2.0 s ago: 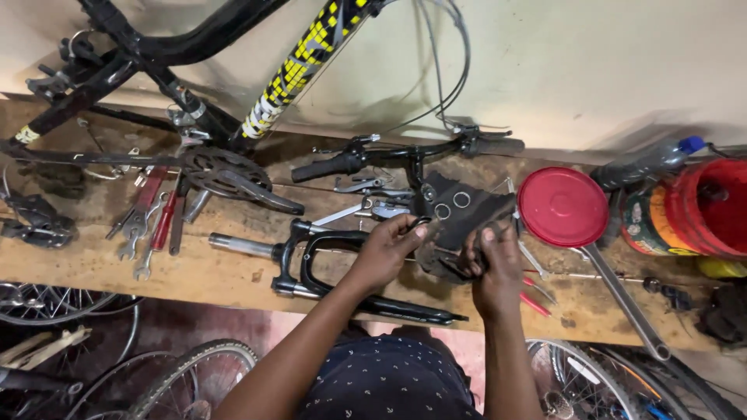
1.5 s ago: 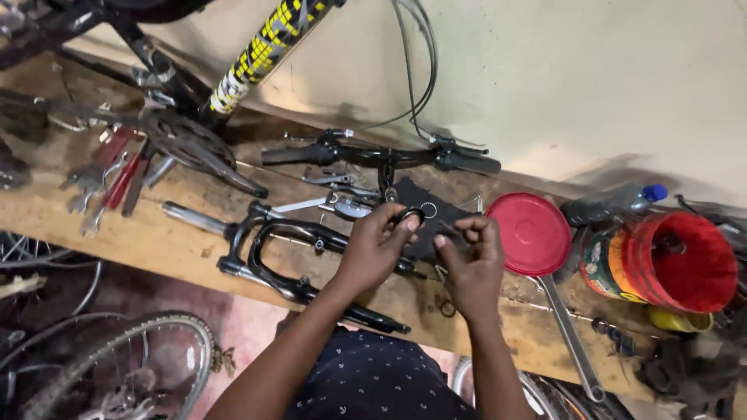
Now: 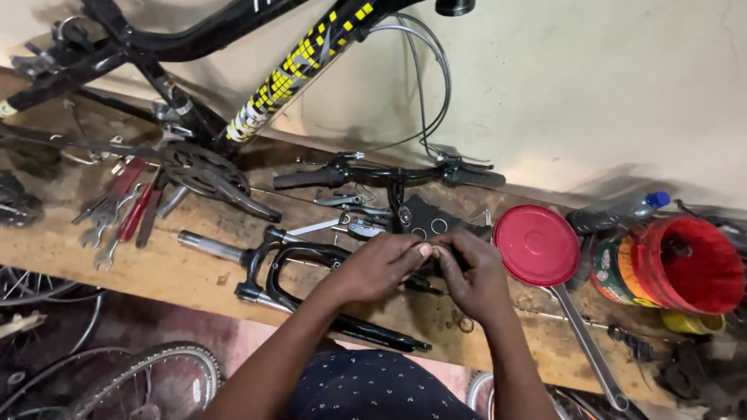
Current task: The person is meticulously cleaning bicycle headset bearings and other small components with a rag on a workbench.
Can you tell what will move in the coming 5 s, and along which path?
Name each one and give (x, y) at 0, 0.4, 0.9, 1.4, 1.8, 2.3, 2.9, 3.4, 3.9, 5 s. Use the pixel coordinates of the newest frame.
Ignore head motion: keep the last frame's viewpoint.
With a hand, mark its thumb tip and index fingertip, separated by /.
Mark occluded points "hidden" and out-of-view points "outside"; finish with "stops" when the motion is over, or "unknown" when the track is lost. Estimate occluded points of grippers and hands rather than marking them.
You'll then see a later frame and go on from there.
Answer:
dark grey cleaning rag: (433, 264) (431, 261) (423, 262) (419, 257) (425, 258) (424, 253) (425, 249) (430, 247) (431, 238) (427, 248)
black headset cup: (427, 249) (425, 235) (419, 238) (412, 223) (416, 226) (418, 232) (411, 218) (421, 233) (419, 214) hidden
left hand: (422, 246)/(414, 270) (422, 238)/(420, 228) (414, 255)/(422, 240) (411, 223)/(416, 219) (411, 230)/(422, 227) (415, 239)/(423, 231) (405, 217)/(417, 225) (415, 239)/(420, 240) (418, 212)/(429, 205) (418, 239)/(425, 225)
right hand: (435, 248)/(431, 249) (443, 238)/(428, 244) (422, 241)/(421, 243) (426, 236)/(428, 228) (427, 234)/(433, 232) (430, 230)/(429, 234) (427, 229)/(430, 225) (428, 233)/(423, 228) (436, 219)/(436, 212) (433, 231)/(437, 228)

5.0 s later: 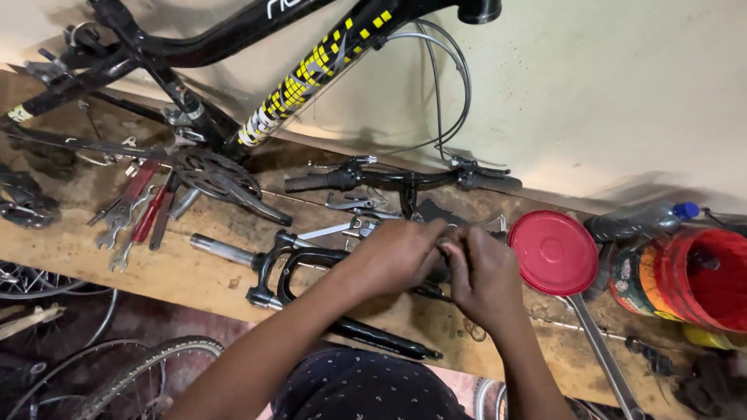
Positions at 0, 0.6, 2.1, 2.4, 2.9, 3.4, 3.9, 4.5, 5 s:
dark grey cleaning rag: (441, 264) (436, 267) (441, 252) (447, 262) (466, 256) (443, 248) (435, 253) (407, 254) (420, 286)
black headset cup: hidden hidden (414, 230) (421, 231) (402, 250) (401, 245) (393, 236) (406, 237) (417, 238)
left hand: (432, 255)/(440, 240) (428, 250)/(441, 231) (409, 254)/(431, 213) (418, 254)/(426, 207) (439, 272)/(435, 236) (429, 233)/(434, 249) (417, 224)/(424, 235) (390, 196)/(425, 232) (405, 231)/(444, 241)
right hand: (447, 246)/(452, 243) (441, 246)/(443, 246) (471, 238)/(459, 228) (470, 237)/(470, 241) (509, 234)/(491, 235) (471, 247)/(454, 231) (451, 250)/(437, 246) (409, 273)/(411, 268) (419, 260)/(403, 232)

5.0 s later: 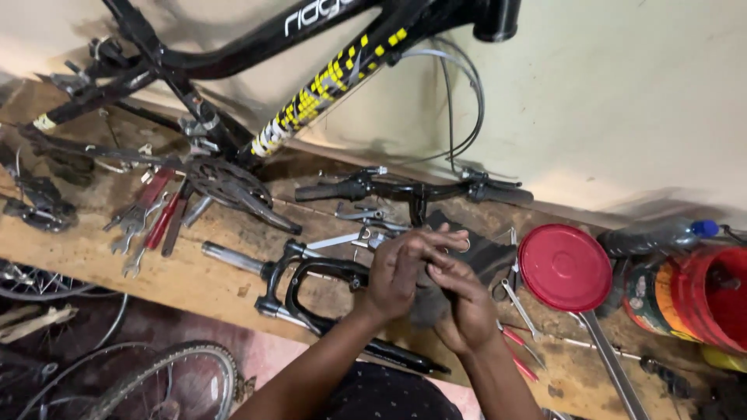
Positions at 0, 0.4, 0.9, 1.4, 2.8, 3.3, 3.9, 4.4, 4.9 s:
dark grey cleaning rag: (430, 297) (432, 268) (418, 298) (417, 280) (423, 270) (423, 294) (516, 292) (530, 300) (498, 289)
black headset cup: (427, 249) (436, 250) hidden hidden (407, 249) hidden hidden (451, 282) (451, 282)
left hand: (416, 243)/(455, 254) (422, 225)/(440, 237) (404, 216)/(421, 239) (400, 217)/(416, 240) (374, 217)/(404, 230) (420, 241)/(428, 261) (444, 281)/(447, 274) (438, 270)/(436, 252) (443, 257)/(431, 258)
right hand: (429, 271)/(413, 243) (417, 266)/(427, 267) (432, 278)/(423, 258) (424, 281)/(417, 281) (416, 268)/(415, 269) (412, 272)/(410, 268) (545, 270)/(532, 276) (560, 279)/(537, 277) (499, 285)/(492, 264)

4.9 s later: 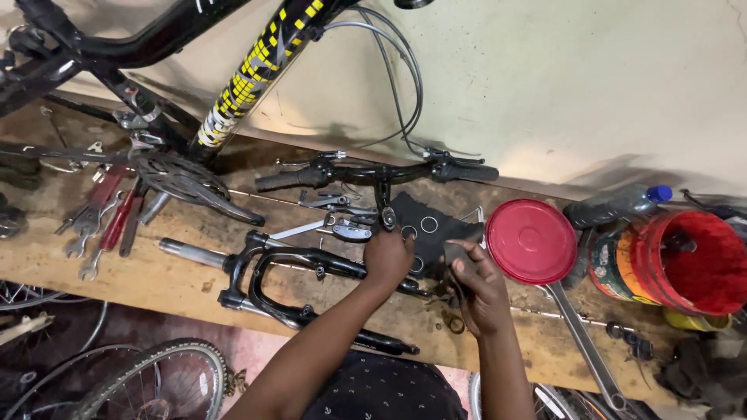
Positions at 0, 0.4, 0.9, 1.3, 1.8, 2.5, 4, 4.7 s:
dark grey cleaning rag: (458, 268) (459, 272) (428, 269) (402, 243) (409, 244) (421, 252) (417, 252) (393, 263)
silver bearing ring: (409, 233) (415, 247) (381, 239) (374, 242) (386, 233) (418, 240) (398, 247) (400, 235)
left hand: (411, 241)/(399, 242) (413, 247)/(405, 250) (381, 237)/(388, 233) (383, 239)/(377, 236) (390, 229)/(392, 245) (394, 243)/(396, 255) (390, 239)/(391, 239) (393, 229)/(387, 238)
right hand: (458, 264)/(452, 244) (448, 258)/(445, 256) (445, 234)/(443, 237) (416, 226)/(413, 228) (405, 255)/(419, 239) (418, 238)/(425, 225) (451, 228)/(462, 237) (401, 245)/(406, 238)

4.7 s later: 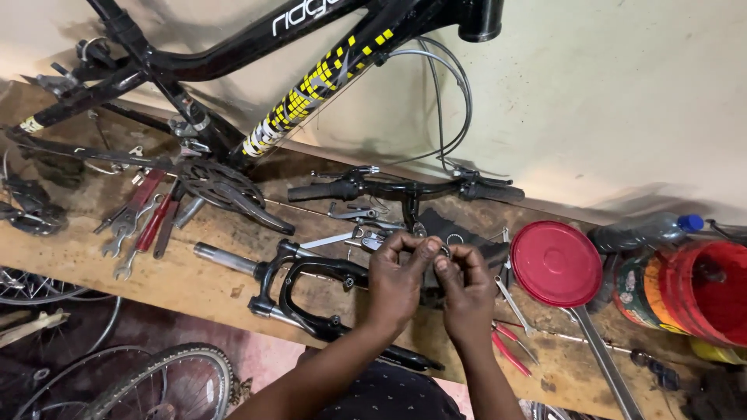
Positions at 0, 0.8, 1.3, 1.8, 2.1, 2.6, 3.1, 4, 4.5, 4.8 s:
dark grey cleaning rag: (433, 278) (436, 269) (437, 282) (432, 271) (435, 273) (436, 275) (447, 279) (421, 265) (426, 281) (427, 284)
silver bearing ring: (441, 251) (432, 255) (456, 254) (435, 252) (430, 258) (432, 256) (431, 258) (438, 249) (428, 253) (425, 255)
left hand: (435, 244)/(429, 253) (426, 239)/(424, 252) (437, 264)/(443, 252) (418, 236)/(431, 259) (420, 237)/(426, 258) (425, 239)/(427, 259) (421, 239)/(425, 259) (423, 256)/(415, 241) (422, 252)/(412, 240) (418, 253)/(407, 255)
right hand: (440, 261)/(444, 254) (427, 264)/(429, 257) (476, 243)/(465, 261) (449, 244)/(440, 261) (455, 247)/(432, 256) (451, 242)/(438, 261) (463, 242)/(446, 261) (446, 251)/(439, 263) (437, 265)/(436, 272) (432, 267)/(433, 271)

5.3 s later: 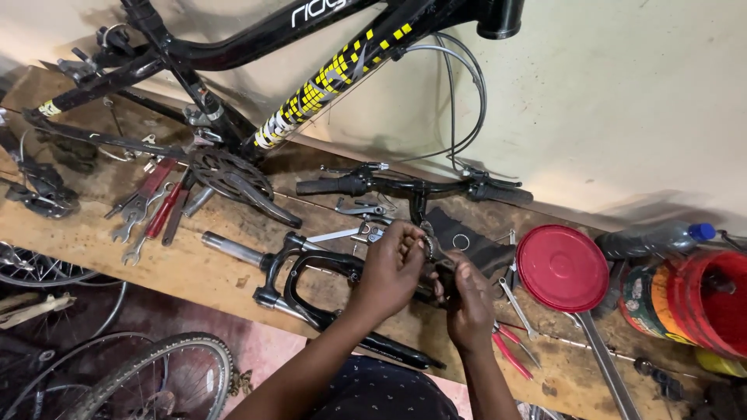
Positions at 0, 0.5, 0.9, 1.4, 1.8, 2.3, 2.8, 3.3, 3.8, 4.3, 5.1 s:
dark grey cleaning rag: (444, 280) (438, 279) (437, 278) (433, 281) (429, 277) (432, 272) (430, 273) (429, 272) (440, 279) (455, 258) (466, 289)
silver bearing ring: (428, 247) (441, 248) (430, 244) (426, 247) (424, 247) (430, 244) (430, 243) (423, 242) (434, 254) (423, 263) (455, 272)
left hand: (421, 244)/(423, 244) (422, 260)/(434, 243) (425, 249)/(434, 240) (422, 246)/(439, 239) (420, 247)/(431, 240) (423, 249)/(435, 244) (421, 243)/(428, 235) (421, 244)/(434, 247) (433, 255)/(436, 244) (425, 263)/(429, 259) (445, 274)/(457, 281)
right hand: (464, 264)/(432, 258) (449, 253)/(446, 263) (435, 250)/(436, 260) (429, 252)/(430, 262) (428, 250)/(428, 259) (435, 247)/(435, 259) (432, 246)/(430, 256) (430, 244)/(428, 253) (449, 250)/(443, 264) (471, 258)/(468, 269) (482, 263)/(469, 266)

